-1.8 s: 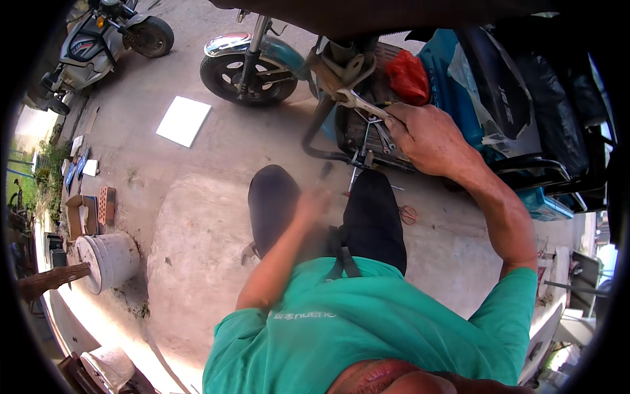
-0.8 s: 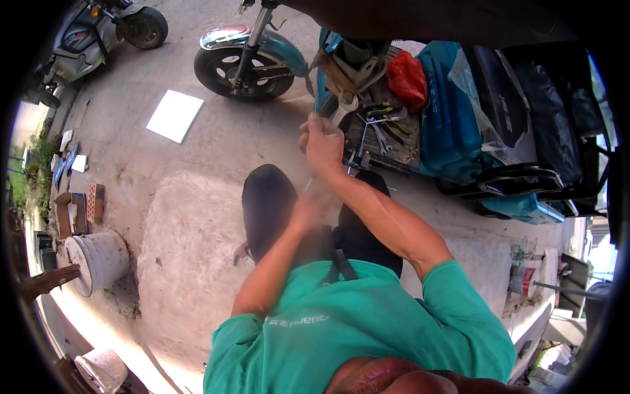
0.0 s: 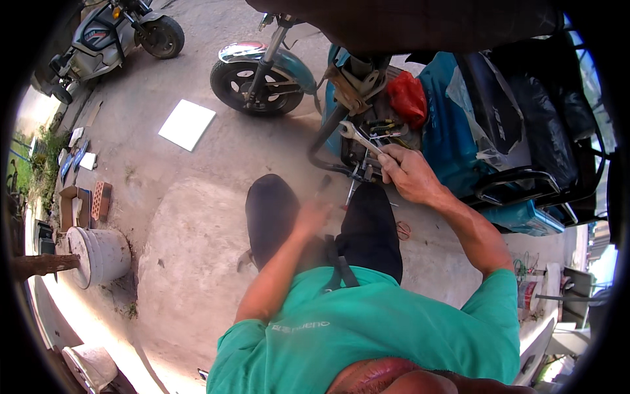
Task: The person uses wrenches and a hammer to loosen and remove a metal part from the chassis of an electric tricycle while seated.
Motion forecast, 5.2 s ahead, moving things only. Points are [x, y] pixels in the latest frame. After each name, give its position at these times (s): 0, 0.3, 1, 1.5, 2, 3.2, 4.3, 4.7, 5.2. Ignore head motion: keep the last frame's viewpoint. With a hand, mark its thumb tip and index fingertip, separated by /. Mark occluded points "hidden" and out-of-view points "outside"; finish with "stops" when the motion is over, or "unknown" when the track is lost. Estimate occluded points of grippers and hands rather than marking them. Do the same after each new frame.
silver open-end wrench: [369, 145] [388, 117] [380, 119] [355, 131] [349, 156] [380, 116] [349, 201] [353, 208] [346, 212]
claw hammer with long pale handle: [245, 261] [245, 261] [245, 261] [245, 261] [245, 261] [245, 261] [232, 264] [234, 257] [237, 244]
left hand: [331, 205]/[328, 204] [336, 207]/[332, 209] [337, 210]/[333, 212] [337, 208]/[334, 208] [336, 210]/[330, 209] [335, 207]/[331, 208] [232, 251]/[233, 254] [266, 279]/[263, 282] [258, 281]/[254, 283]
right hand: [382, 155]/[378, 157] [410, 127]/[407, 128] [391, 135]/[392, 134] [335, 139]/[328, 148] [351, 170]/[349, 176] [400, 126]/[400, 122] [345, 213]/[342, 218] [348, 221]/[346, 225] [342, 225]/[340, 229]

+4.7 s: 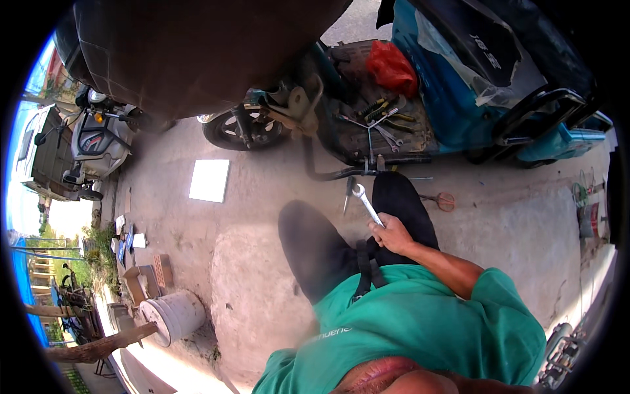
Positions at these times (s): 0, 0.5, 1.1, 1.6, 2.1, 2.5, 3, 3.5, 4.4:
silver open-end wrench: [371, 210] [366, 217] [346, 239] [346, 223] [341, 229] [226, 151] [233, 115] [238, 113] [239, 113]
claw hammer with long pale handle: [282, 287] [275, 279] [263, 264] [382, 221] [375, 221] [392, 197] [352, 225] [343, 227] [348, 228]
left hand: [325, 294]/[324, 297] [318, 298]/[316, 300] [274, 274]/[269, 271] [365, 249]/[359, 237] [329, 209]/[340, 210] [228, 139]/[235, 130] [248, 100]/[257, 101] [253, 95]/[257, 99] [249, 101]/[257, 105]
right hand: [370, 225]/[371, 228] [365, 232]/[365, 235] [346, 252]/[347, 250] [355, 242]/[347, 235] [356, 239]/[342, 218] [377, 179]/[365, 186] [342, 180]/[331, 196] [330, 178]/[323, 195] [337, 177]/[329, 195]

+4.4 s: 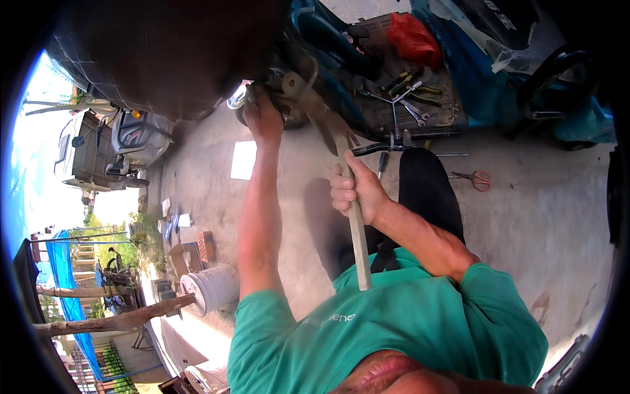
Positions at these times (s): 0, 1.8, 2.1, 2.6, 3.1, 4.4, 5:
silver open-end wrench: [250, 98] [249, 97] [251, 97] [253, 91] [255, 93] [257, 92] [375, 200]
claw hammer with long pale handle: [352, 200] [358, 197] [355, 197] [369, 194] [390, 204] [386, 205] [410, 226]
left hand: [257, 87]/[267, 89] [257, 87]/[266, 81] [259, 87]/[267, 80] [263, 87]/[269, 79] [265, 87]/[269, 77] [264, 88]/[268, 81] [353, 177]/[377, 177]
right hand: [347, 151]/[339, 168] [356, 146]/[345, 164] [353, 145]/[343, 164] [365, 144]/[357, 161] [379, 167]/[376, 178] [366, 176]/[365, 187] [371, 218]/[380, 204]

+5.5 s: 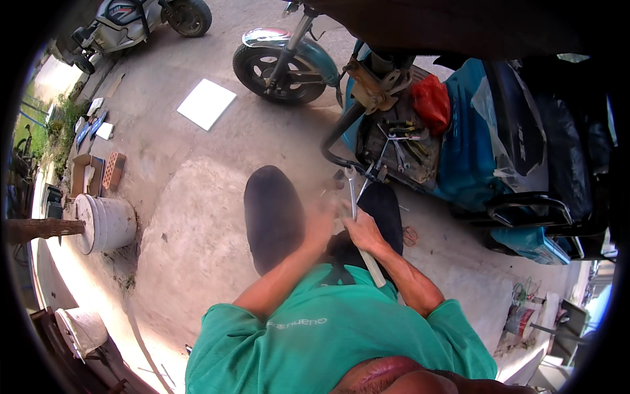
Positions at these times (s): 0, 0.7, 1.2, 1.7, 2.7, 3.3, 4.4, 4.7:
silver open-end wrench: [353, 196] [474, 96] [420, 92] [420, 97] [420, 99] [417, 120] [412, 122] [416, 116]
claw hammer with long pale handle: [362, 248] [351, 206] [361, 196] [351, 194] [330, 183] [341, 212] [356, 204] [357, 200]
left hand: [334, 201]/[333, 204] [340, 161]/[357, 161] [345, 153]/[363, 155] [338, 150]/[355, 157] [328, 136]/[342, 147] [337, 168]/[351, 178] [353, 152]/[367, 163] [356, 154]/[370, 164]
right hand: [347, 219]/[345, 201] [445, 92]/[436, 75] [414, 60]/[416, 43] [413, 60]/[412, 45] [415, 58]/[415, 42] [401, 95]/[396, 97] [394, 95]/[391, 94] [393, 89]/[389, 91]

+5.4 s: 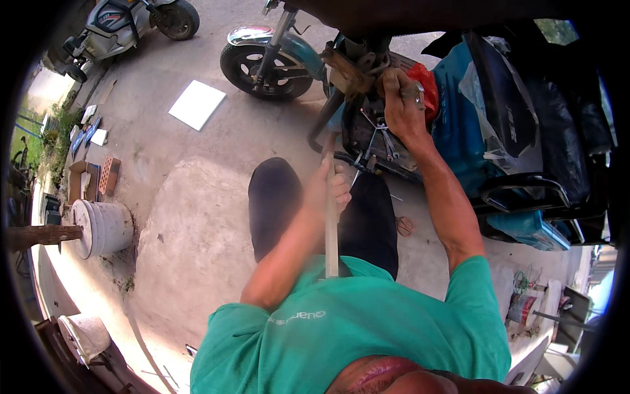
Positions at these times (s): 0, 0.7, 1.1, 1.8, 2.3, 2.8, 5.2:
silver open-end wrench: [416, 97] [422, 61] [396, 32] [415, 76] [414, 76] [417, 79] hidden
claw hammer with long pale handle: [331, 202] [343, 190] [339, 191] [310, 173] [310, 172] [305, 170] [245, 87]
left hand: [325, 160]/[339, 168] [334, 143]/[348, 155] [333, 144]/[347, 155] [307, 128]/[319, 136] [310, 129]/[319, 137] [310, 129]/[320, 140] [274, 71]/[261, 63]
right hand: [384, 78]/[382, 81] [394, 33]/[393, 25] [370, 35]/[375, 14] [386, 46]/[385, 44] [383, 43]/[378, 43] [385, 41]/[377, 40] unknown

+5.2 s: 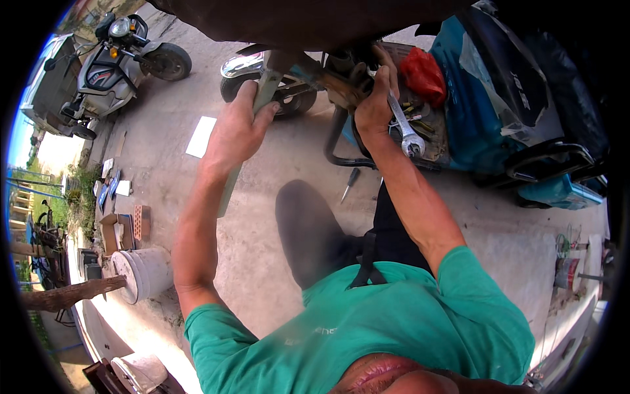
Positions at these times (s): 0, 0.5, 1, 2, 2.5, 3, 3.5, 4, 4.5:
silver open-end wrench: hidden hidden [397, 115] [400, 115] [406, 112] [390, 141] stops
claw hammer with long pale handle: [249, 126] [245, 118] [249, 149] [273, 129] [270, 256] [325, 202] [333, 187] [324, 185] [329, 201]
left hand: [272, 104]/[258, 99] [270, 95]/[256, 87] [263, 128]/[258, 132] [286, 125]/[271, 122] [262, 234]/[267, 240] [319, 167]/[328, 170] [334, 148]/[337, 154] [325, 148]/[326, 155] [329, 168]/[332, 175]

